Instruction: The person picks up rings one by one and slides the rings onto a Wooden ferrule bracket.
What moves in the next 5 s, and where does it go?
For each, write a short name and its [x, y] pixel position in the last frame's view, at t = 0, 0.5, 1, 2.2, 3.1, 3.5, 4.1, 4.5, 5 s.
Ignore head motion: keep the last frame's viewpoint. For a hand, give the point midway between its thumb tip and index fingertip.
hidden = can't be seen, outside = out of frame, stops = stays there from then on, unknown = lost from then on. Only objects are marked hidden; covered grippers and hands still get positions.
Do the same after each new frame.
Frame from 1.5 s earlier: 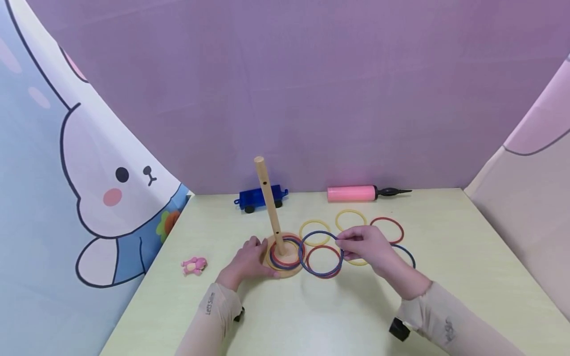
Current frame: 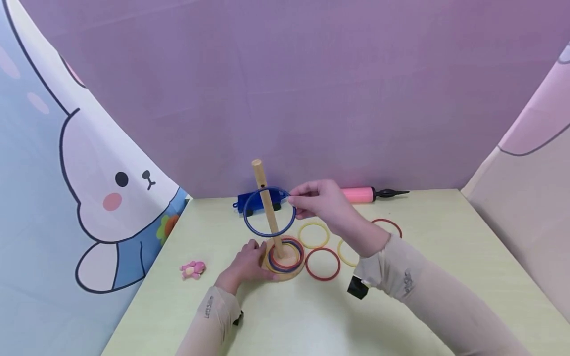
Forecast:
blue plastic ring: [270, 213] [264, 186] [268, 177] [278, 216] [282, 242] [284, 249] [283, 257] stops
right hand: [286, 199] [283, 175] [286, 169] [292, 209] [293, 236] [295, 243] [298, 246] [310, 249] [329, 253]

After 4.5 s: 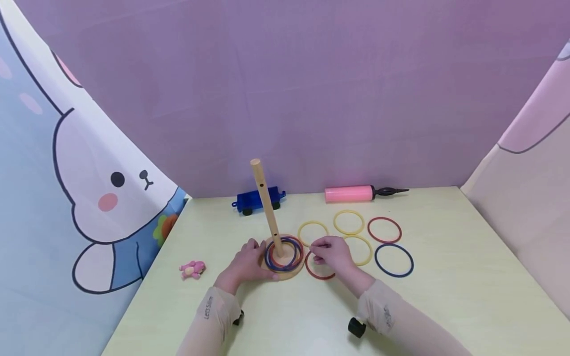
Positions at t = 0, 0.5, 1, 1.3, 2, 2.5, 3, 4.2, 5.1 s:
blue plastic ring: [394, 260] [394, 260] [394, 260] [394, 260] [394, 260] [395, 260] [396, 266] [385, 263] [360, 254]
right hand: [309, 249] [329, 252] [355, 253] [374, 252] [409, 259] [413, 263] [412, 267] [400, 259] [375, 245]

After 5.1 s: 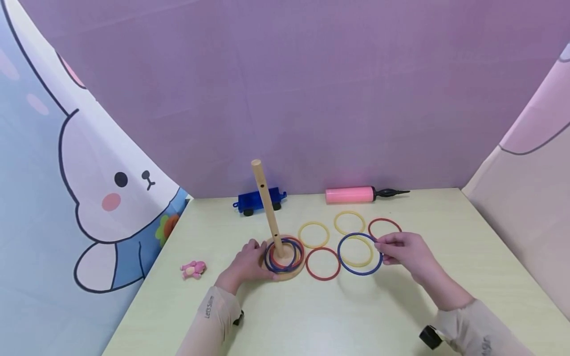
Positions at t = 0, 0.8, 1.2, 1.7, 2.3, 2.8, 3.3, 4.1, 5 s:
blue plastic ring: [360, 254] [336, 250] [325, 247] [311, 240] [294, 231] [282, 222] [270, 209] [259, 180] [269, 193]
right hand: [375, 246] [352, 241] [342, 237] [328, 230] [310, 218] [299, 208] [288, 196] [278, 169] [286, 184]

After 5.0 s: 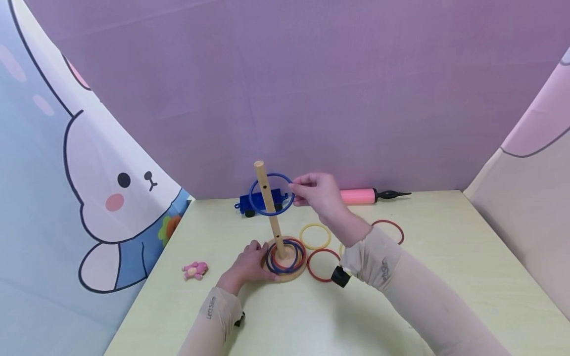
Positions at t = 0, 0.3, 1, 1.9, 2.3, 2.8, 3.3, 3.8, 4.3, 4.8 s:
blue plastic ring: [272, 194] [275, 204] [279, 221] [287, 242] [287, 249] stops
right hand: [288, 185] [291, 195] [294, 214] [301, 237] [300, 245] [302, 248] [319, 247] [356, 244] [374, 249] [373, 255]

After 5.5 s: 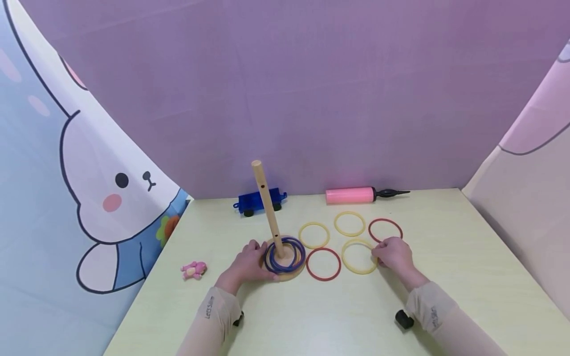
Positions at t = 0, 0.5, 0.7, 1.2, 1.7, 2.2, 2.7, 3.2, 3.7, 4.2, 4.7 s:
yellow plastic ring: [359, 257] [356, 254] [352, 251] [343, 248] [330, 247] [314, 242] [294, 231] [275, 209] [262, 184] [268, 178] [272, 192]
right hand: [374, 256] [370, 251] [367, 249] [358, 244] [346, 241] [331, 235] [311, 221] [294, 199] [282, 177] [287, 172] [290, 186]

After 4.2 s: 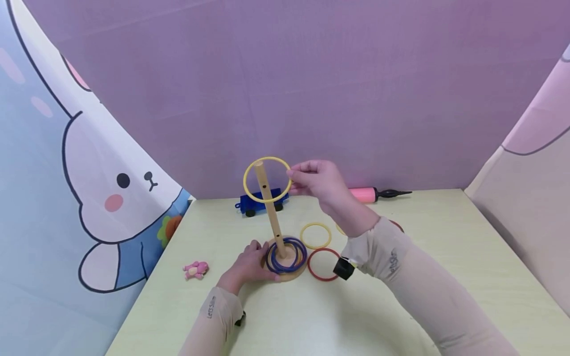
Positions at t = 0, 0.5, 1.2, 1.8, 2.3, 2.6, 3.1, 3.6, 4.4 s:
yellow plastic ring: [267, 179] [271, 193] [280, 214] [285, 230] [287, 244] [287, 251] [285, 257] stops
right hand: [286, 173] [290, 187] [295, 209] [299, 227] [302, 242] [301, 247] [301, 248] [319, 249] [337, 257]

